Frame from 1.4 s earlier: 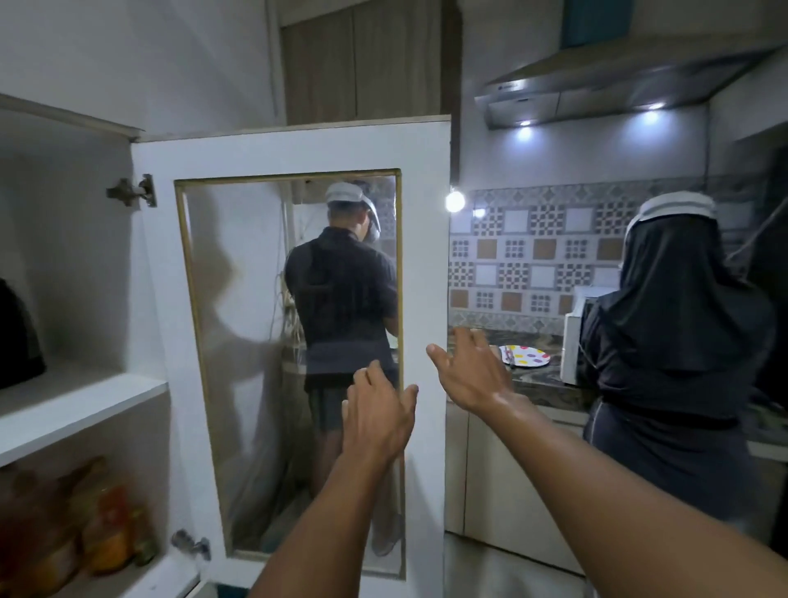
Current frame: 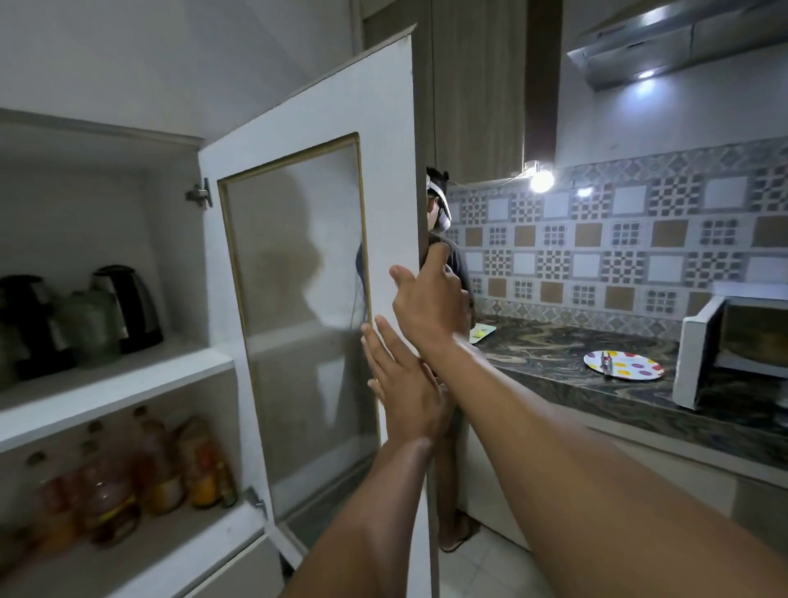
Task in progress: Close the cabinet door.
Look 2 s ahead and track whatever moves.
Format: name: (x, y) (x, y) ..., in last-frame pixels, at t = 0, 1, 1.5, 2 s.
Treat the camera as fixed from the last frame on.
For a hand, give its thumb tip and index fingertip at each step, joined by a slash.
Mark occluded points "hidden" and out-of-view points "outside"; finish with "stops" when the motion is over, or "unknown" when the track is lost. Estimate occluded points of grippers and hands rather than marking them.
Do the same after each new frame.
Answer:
wood-framed glass cabinet door: (305, 345) (66, 381) (80, 355) (79, 343)
left hand: (449, 353)/(379, 317) outside outside outside
right hand: (398, 264)/(425, 262) outside outside outside

